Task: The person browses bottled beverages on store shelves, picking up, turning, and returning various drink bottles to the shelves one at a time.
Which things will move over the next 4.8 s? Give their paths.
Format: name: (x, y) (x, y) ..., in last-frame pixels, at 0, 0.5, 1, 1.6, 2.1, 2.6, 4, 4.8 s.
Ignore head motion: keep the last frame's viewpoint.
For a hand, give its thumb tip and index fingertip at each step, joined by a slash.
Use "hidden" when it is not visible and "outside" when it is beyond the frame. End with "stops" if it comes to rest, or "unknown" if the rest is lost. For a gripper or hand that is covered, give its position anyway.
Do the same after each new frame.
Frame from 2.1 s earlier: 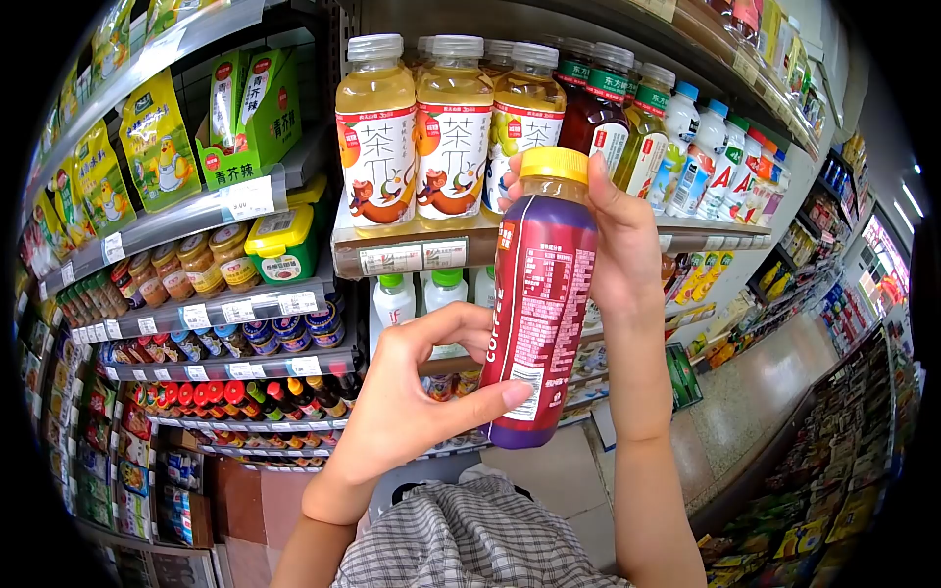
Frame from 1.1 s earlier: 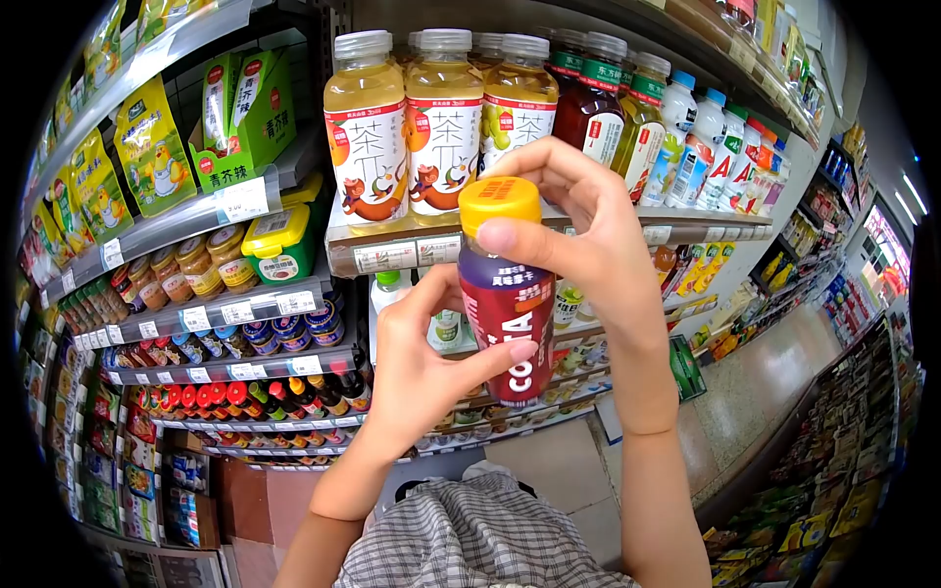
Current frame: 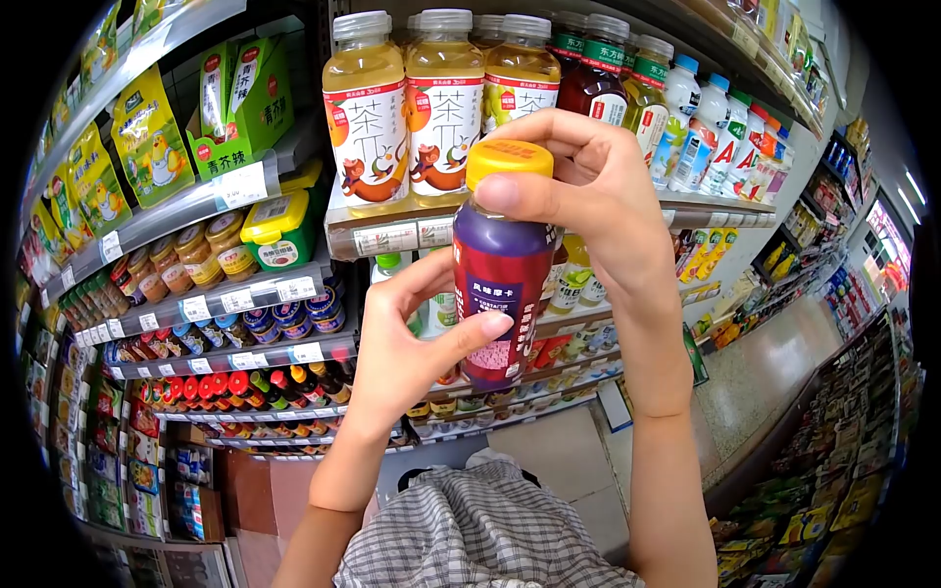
Costa mocha bottle with yellow cap: (503, 272) (487, 291) (492, 312) (480, 287) (490, 281) (493, 285) (505, 298) (503, 310)
left hand: (507, 323)/(485, 254) (490, 298)/(488, 267) (445, 304)/(497, 286) (445, 286)/(483, 258) (477, 290)/(491, 265) (475, 293)/(497, 270) (519, 354)/(475, 275) (507, 327)/(525, 288)
right hand: (476, 187)/(479, 152) (464, 166)/(470, 174) (486, 159)/(460, 192) (475, 178)/(459, 183) (470, 161)/(480, 189) (468, 164)/(488, 197) (534, 298)/(524, 219) (515, 236)/(499, 181)

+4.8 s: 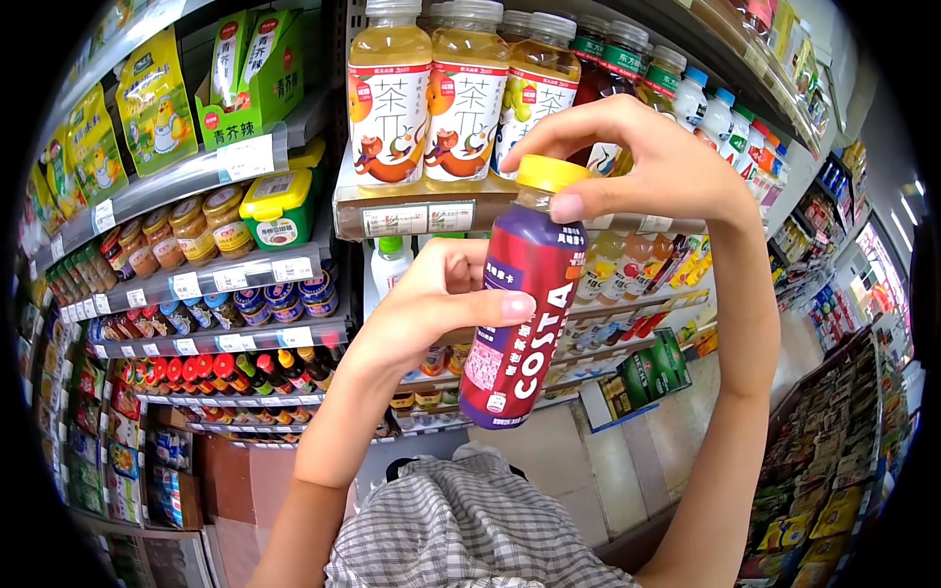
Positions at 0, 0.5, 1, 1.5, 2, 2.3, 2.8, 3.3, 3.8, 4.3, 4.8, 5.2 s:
Costa mocha bottle with yellow cap: (525, 294) (516, 262) (550, 191) (561, 180) (540, 3) outside hidden outside outside outside outside outside
left hand: (531, 310)/(543, 275) (482, 377)/(480, 283) (281, 243)/(455, 265) (319, 270)/(483, 263) (563, 230)/outside (569, 24)/outside unknown
right hand: (546, 220)/(525, 169) (585, 269)/(529, 136) (616, 96)/(556, 62) (647, 74)/(576, 44) unknown

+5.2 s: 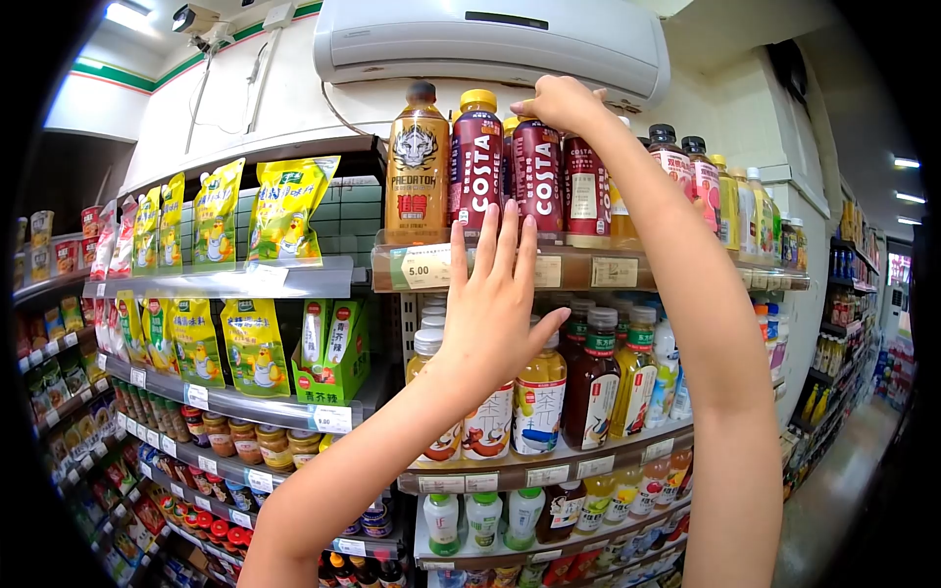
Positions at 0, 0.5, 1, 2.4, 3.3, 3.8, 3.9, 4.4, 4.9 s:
Costa latte bottle with dark red cap: (587, 181) (587, 181) (587, 181) (586, 176) (596, 325) (527, 472) (513, 489) (466, 507) (486, 516)
right hand: (510, 110)/(530, 103) (502, 102)/(536, 107) (523, 95)/(549, 92) (558, 105)/(573, 100) (610, 206)/(581, 188) (560, 428)/(521, 376) (540, 445)/(508, 390) (463, 459)/(454, 429) (474, 493)/(458, 453)

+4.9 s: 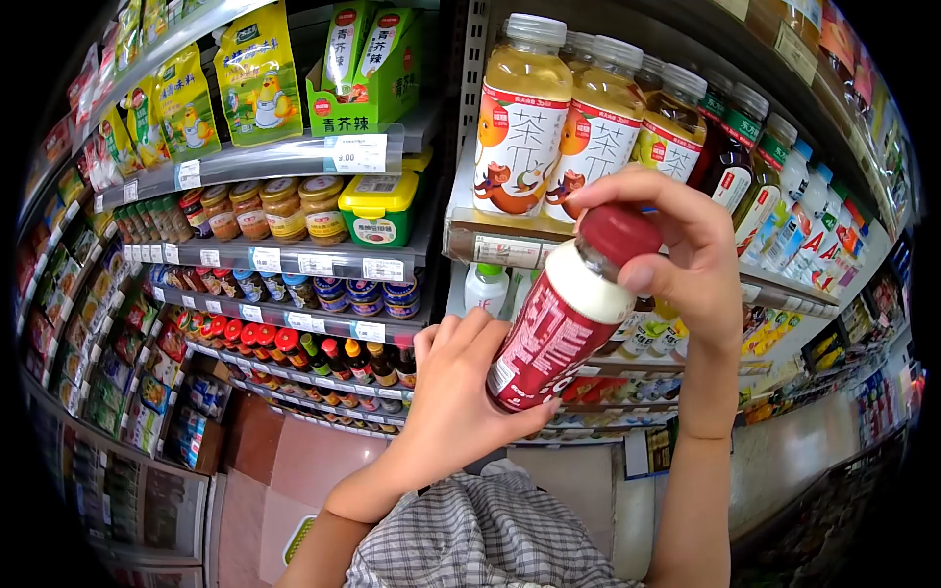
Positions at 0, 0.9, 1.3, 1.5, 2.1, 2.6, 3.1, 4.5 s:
Costa latte bottle with dark red cap: (563, 316) (541, 370) (532, 379) (537, 388) (539, 391) (538, 393) (537, 407) (615, 307)
left hand: (546, 407)/(515, 343) (543, 413)/(509, 365) (531, 425)/(496, 388) (535, 437)/(501, 403) (540, 440)/(501, 409) (533, 441)/(502, 401) (544, 473)/(535, 398) (613, 393)/(599, 326)
right hand: (611, 281)/(586, 197) (606, 395)/(580, 289) (609, 406)/(569, 306) (618, 410)/(572, 312) (625, 419)/(574, 316) (620, 415)/(571, 316) (611, 405)/(566, 305) (709, 260)/(673, 209)

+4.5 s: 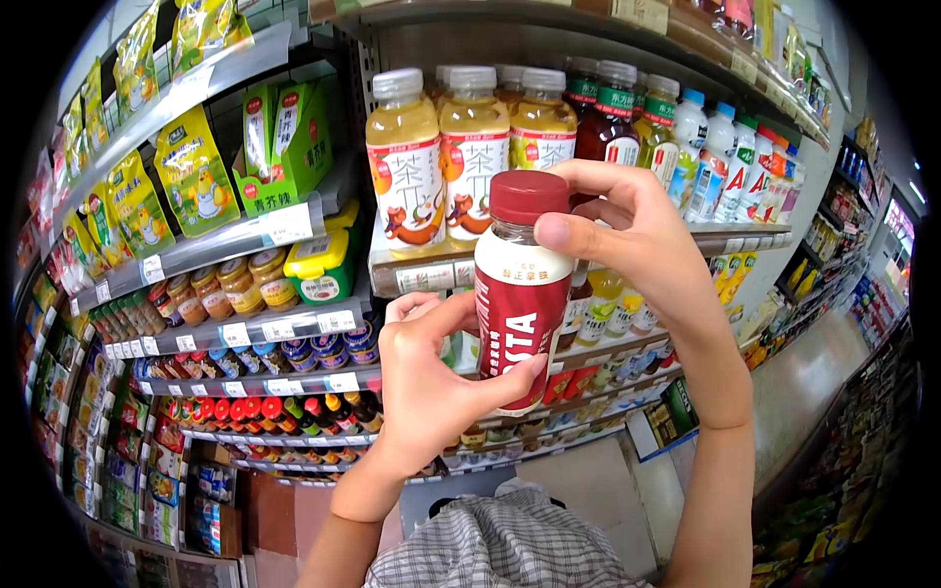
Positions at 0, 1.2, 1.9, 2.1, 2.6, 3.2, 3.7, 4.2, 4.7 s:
Costa latte bottle with dark red cap: (520, 298) hidden outside outside outside outside outside outside outside
left hand: (527, 371)/(498, 317) (686, 52)/outside unknown

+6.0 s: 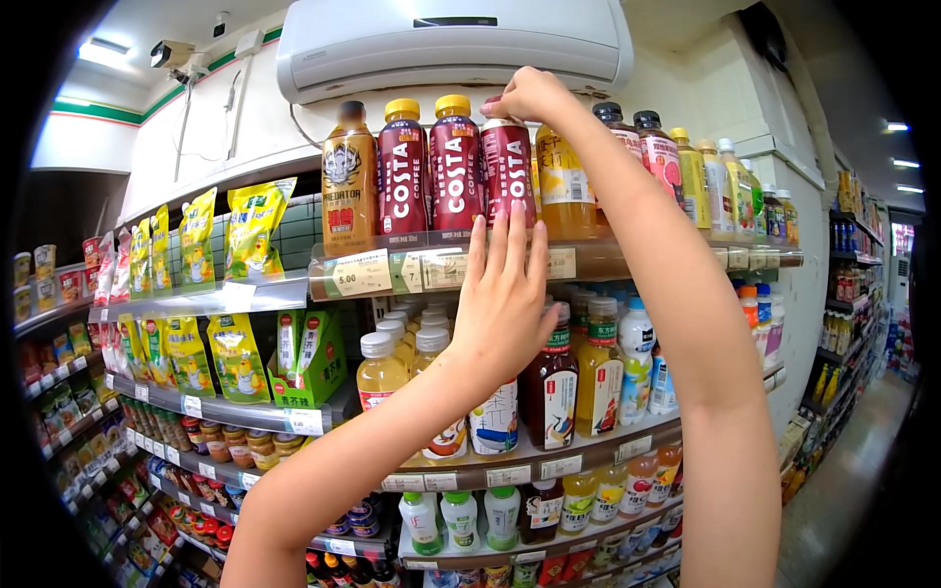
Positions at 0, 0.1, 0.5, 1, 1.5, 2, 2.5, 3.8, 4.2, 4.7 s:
left hand: (554, 303)/(539, 224) (553, 302)/(540, 224) (499, 350)/(472, 265) (355, 304)/(365, 250) (363, 311)/(363, 250) (348, 299)/(353, 260) (345, 299)/(349, 260) (402, 299)/(406, 248) (376, 305)/(377, 246) (500, 304)/(502, 243)
right hand: (478, 112)/(504, 107) (479, 113)/(505, 107) (511, 112)/(516, 97) (473, 290)/(456, 257) (398, 302)/(385, 248) (398, 290)/(393, 259) (395, 293)/(386, 259) (472, 292)/(458, 244) (510, 284)/(498, 230) (564, 294)/(555, 241)

